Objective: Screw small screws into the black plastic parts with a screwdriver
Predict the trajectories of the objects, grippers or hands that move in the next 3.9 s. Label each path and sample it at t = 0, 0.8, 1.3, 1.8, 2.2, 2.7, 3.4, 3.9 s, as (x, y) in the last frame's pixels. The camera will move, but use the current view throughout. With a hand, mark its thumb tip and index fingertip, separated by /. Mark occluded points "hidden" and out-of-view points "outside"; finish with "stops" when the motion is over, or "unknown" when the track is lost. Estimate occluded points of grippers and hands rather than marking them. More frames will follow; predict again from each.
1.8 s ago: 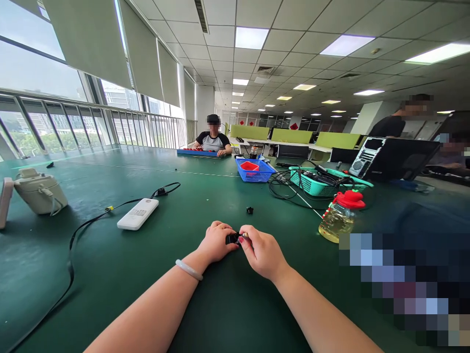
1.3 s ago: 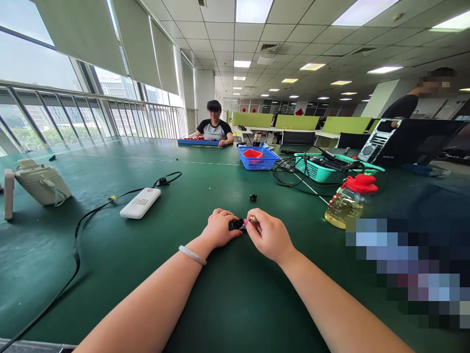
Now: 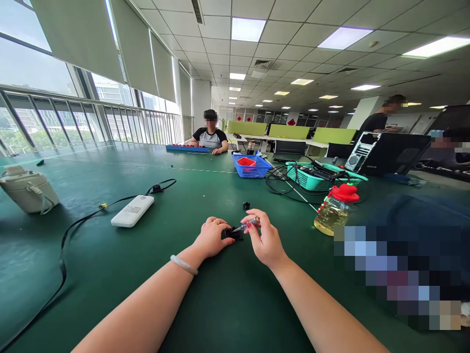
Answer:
slim screwdriver with clear handle: (247, 226) (249, 222) (255, 218) (313, 216) (254, 213) (262, 222) (272, 211) (257, 211)
small black plastic piece: (246, 206) (246, 206) (246, 206) (246, 206) (246, 206) (246, 206) (246, 206) (237, 212)
flat black plastic cover: hidden hidden hidden (228, 222) (217, 221) (219, 227) hidden hidden
left hand: (233, 241)/(232, 230) (232, 238)/(232, 229) (230, 232)/(233, 223) (229, 225)/(228, 219) (216, 222)/(216, 218) (220, 233)/(218, 222) (235, 240)/(239, 227) (234, 241)/(238, 231)
right hand: (249, 224)/(246, 214) (250, 217)/(250, 213) (262, 208)/(264, 207) (313, 211)/(314, 202) (257, 203)/(258, 200) (268, 208)/(272, 209) (275, 206)/(281, 211) (266, 205)/(269, 206)

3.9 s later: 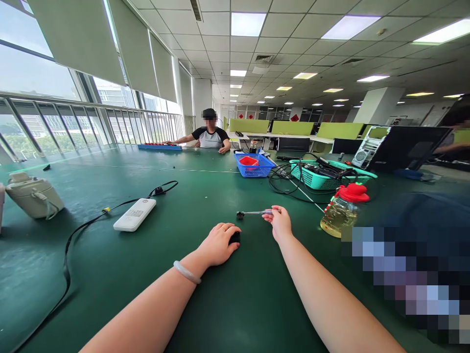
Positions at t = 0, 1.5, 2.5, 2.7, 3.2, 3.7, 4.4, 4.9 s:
slim screwdriver with clear handle: (261, 213) (260, 244) (256, 257) stops
black plastic block: (234, 237) (231, 237) (140, 243) (118, 245) (119, 247) (128, 240) (114, 247) (114, 247)
left hand: (238, 244)/(242, 233) (234, 242)/(236, 239) (130, 245)/(138, 239) (124, 246)/(126, 237) (125, 246)/(129, 241) (133, 238)/(138, 234) (117, 233)/(123, 225) (116, 236)/(121, 230)
right hand: (270, 206)/(274, 207) (252, 218)/(251, 218) (241, 226)/(240, 225) stops

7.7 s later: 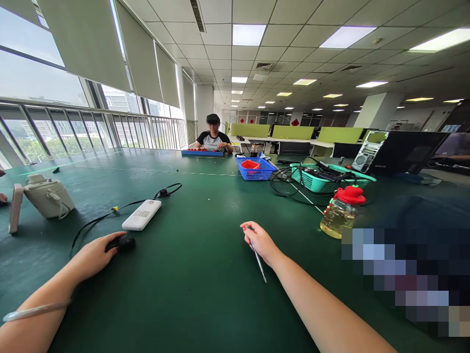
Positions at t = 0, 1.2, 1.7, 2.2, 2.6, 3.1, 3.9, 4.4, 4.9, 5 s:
slim screwdriver with clear handle: (257, 258) (258, 257) (257, 255) (268, 230) (265, 226) stops
black plastic block: (125, 244) (132, 238) (135, 241) (228, 249) (247, 245) (242, 244) stops
right hand: (241, 227)/(241, 228) (242, 228)/(241, 228) (245, 226)/(243, 226) (263, 215)/(266, 218) (256, 220)/(262, 231) (255, 222)/(261, 236) (269, 216)/(268, 224) (268, 214)/(267, 223) (271, 209)/(270, 224) (271, 209)/(270, 224)

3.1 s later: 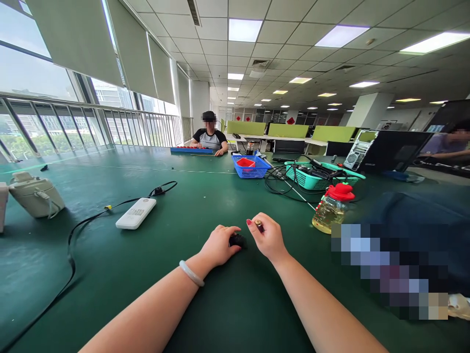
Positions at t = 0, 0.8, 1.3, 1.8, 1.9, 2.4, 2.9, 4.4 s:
right hand: (249, 219)/(254, 232) (262, 212)/(261, 221) (262, 211)/(261, 220) (265, 206)/(264, 220) (264, 206)/(264, 221) (264, 207)/(263, 216) (263, 209)/(265, 197) (265, 210)/(267, 200)

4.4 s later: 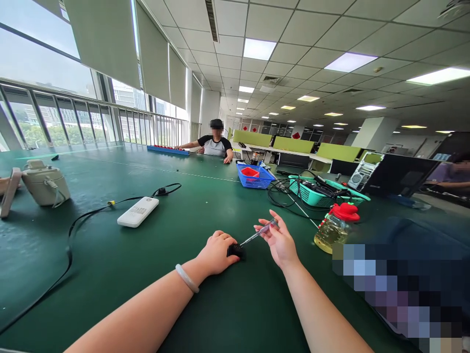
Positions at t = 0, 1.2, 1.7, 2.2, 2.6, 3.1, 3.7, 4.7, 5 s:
right hand: (269, 221)/(270, 212) (266, 221)/(269, 213) (265, 221)/(268, 215) (265, 222)/(266, 217) (268, 220)/(266, 216) (267, 221)/(265, 215) (267, 221)/(265, 218) (264, 220)/(261, 222) (262, 221)/(262, 223)

